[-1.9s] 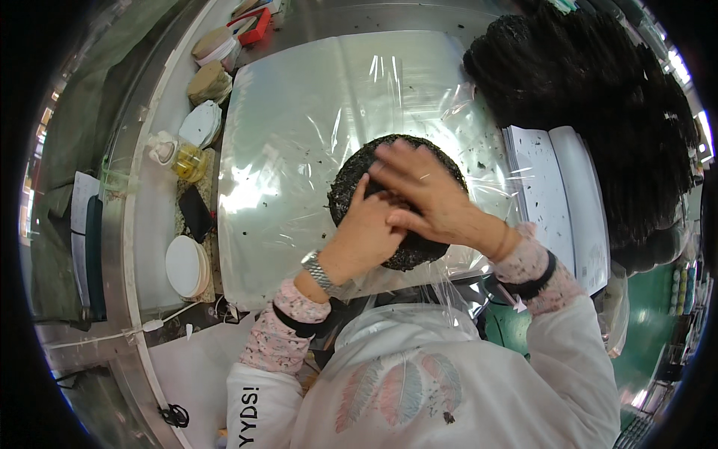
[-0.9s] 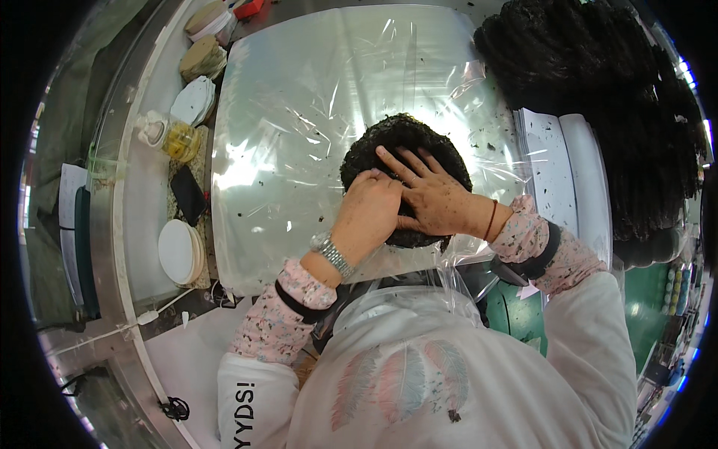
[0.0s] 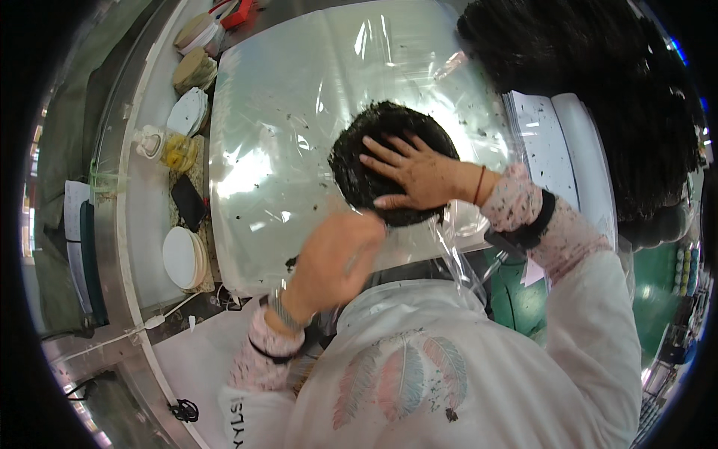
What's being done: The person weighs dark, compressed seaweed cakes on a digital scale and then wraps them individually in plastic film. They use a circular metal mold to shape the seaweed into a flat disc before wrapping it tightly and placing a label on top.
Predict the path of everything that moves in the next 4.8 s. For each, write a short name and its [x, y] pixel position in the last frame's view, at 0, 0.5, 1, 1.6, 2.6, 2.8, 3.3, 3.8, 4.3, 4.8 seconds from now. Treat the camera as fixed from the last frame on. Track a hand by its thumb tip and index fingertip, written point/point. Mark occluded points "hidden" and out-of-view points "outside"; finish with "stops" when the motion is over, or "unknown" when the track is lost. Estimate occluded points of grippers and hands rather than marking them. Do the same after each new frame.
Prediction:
dark round seaweed cake stack: [394, 163] [392, 146] [384, 146] [415, 185] [417, 198] [417, 198] [415, 203] stops
clear plastic film sheet: [393, 146] [397, 148] [390, 151] [415, 182] [433, 182] [431, 180] [453, 163] [409, 165] [430, 191] [422, 190]
circular metal mold: [394, 168] [392, 152] [385, 152] [415, 191] hidden hidden hidden [418, 210] stops
left hand: [373, 235]/[380, 209] [284, 255]/[280, 239] [394, 283]/[407, 261] [417, 249]/[366, 178] [436, 235]/[431, 195] [447, 237]/[436, 179] [457, 241]/[432, 187] [337, 130]/[349, 120] [430, 206]/[433, 195] [434, 211]/[438, 181]
right hand: [381, 205]/[367, 157] [377, 188]/[365, 143] [371, 188]/[359, 145] [401, 229]/[383, 184] [430, 224]/[428, 210] [437, 223]/[437, 211] [513, 152]/[464, 132] [420, 212]/[401, 187] [426, 225]/[416, 213] [433, 206]/[443, 188]

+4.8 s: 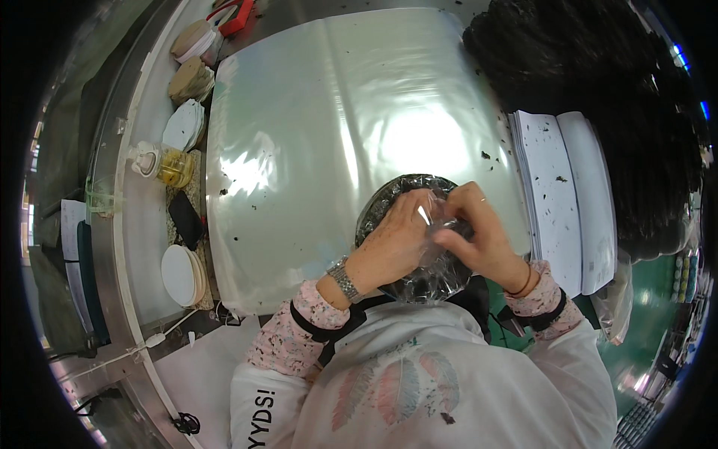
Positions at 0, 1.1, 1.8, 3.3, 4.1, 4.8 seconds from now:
round printed label: hidden hidden [604, 260] [423, 244] [415, 238] [425, 240]
left hand: [433, 240]/[438, 210] [434, 273]/[432, 217] unknown
right hand: [432, 241]/[443, 221] [443, 226]/[455, 179] [579, 273]/[587, 262] [430, 286]/[428, 221] [394, 292]/[383, 222] [398, 283]/[385, 227]

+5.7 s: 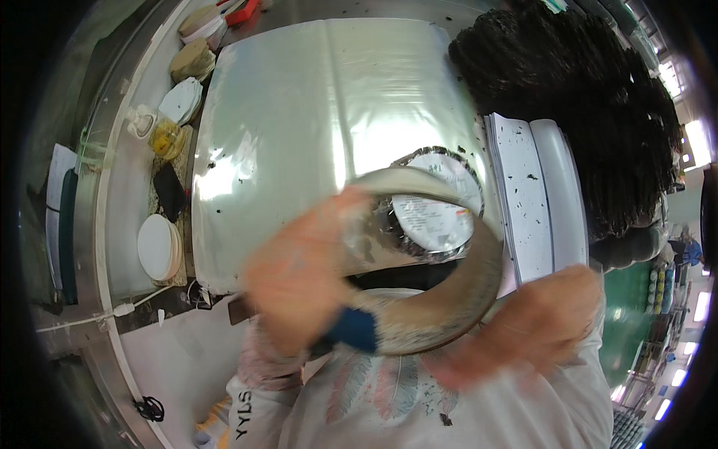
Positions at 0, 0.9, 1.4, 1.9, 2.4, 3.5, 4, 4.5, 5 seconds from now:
circular metal mold: [406, 260] [378, 181] [407, 178] [433, 180] [346, 220] [345, 115] stops
clear plastic film sheet: hidden [332, 135] [335, 138] [340, 146] [347, 155] [350, 134] stops
dark round seaweed cake: hidden hidden hidden hidden hidden [670, 112] hidden [532, 148] [507, 159]
dark round seaweed cake: hidden hidden hidden hidden hidden hidden [690, 117] [530, 154] [508, 165]
left hand: [338, 235]/[340, 201] [322, 237]/[315, 224] [331, 265]/[323, 251] [328, 255]/[321, 246] [324, 186]/[314, 175] [280, 278]/[284, 256] [293, 281]/[291, 275] [174, 246]/[151, 232] [162, 266]/[159, 262]
right hand: [530, 308]/[478, 298] [371, 55]/[351, 53] [433, 231]/[437, 226] [453, 235]/[454, 227] [399, 259]/[391, 251] [668, 126]/[685, 116] unknown

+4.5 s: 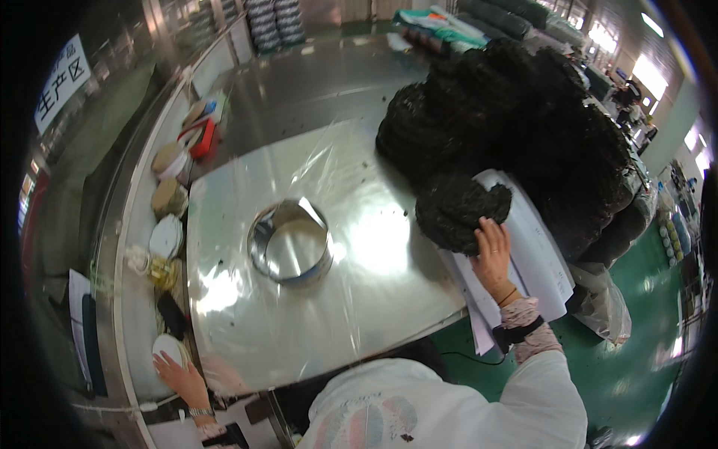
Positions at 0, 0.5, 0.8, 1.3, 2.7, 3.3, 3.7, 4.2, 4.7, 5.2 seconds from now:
circular metal mold: [291, 241] [291, 241] [291, 241] [291, 241] [304, 240] [331, 293] [326, 294] [329, 297] [329, 301] [324, 294]
clear plastic film sheet: [309, 253] [309, 253] [309, 253] [309, 253] [306, 239] [329, 281] [321, 278] [328, 284] [333, 271] [331, 287]
dark round seaweed cake: [462, 209] [444, 229] [445, 230] [440, 211] [303, 247] [327, 299] stops
dark round seaweed cake: [459, 218] [441, 236] stops
white paper disc: [168, 356] [165, 362] [166, 359] [178, 296] hidden hidden hidden hidden hidden hidden
left hand: [184, 364]/[163, 353] [177, 381]/[174, 377] [179, 379]/[175, 379] [185, 332]/[184, 326] [306, 281]/[282, 247] [378, 368]/[386, 356] [259, 245]/[247, 237] [260, 249]/[258, 219] [323, 224]/[312, 219] [280, 262]/[280, 255]
right hand: [478, 252]/[479, 229] [457, 277]/[451, 230] [464, 265]/[454, 229] [465, 237]/[450, 201] [322, 269]/[310, 238] [350, 320]/[332, 278] [318, 324]/[299, 287] [321, 327]/[300, 288] [318, 330]/[300, 291] [330, 228]/[327, 233]

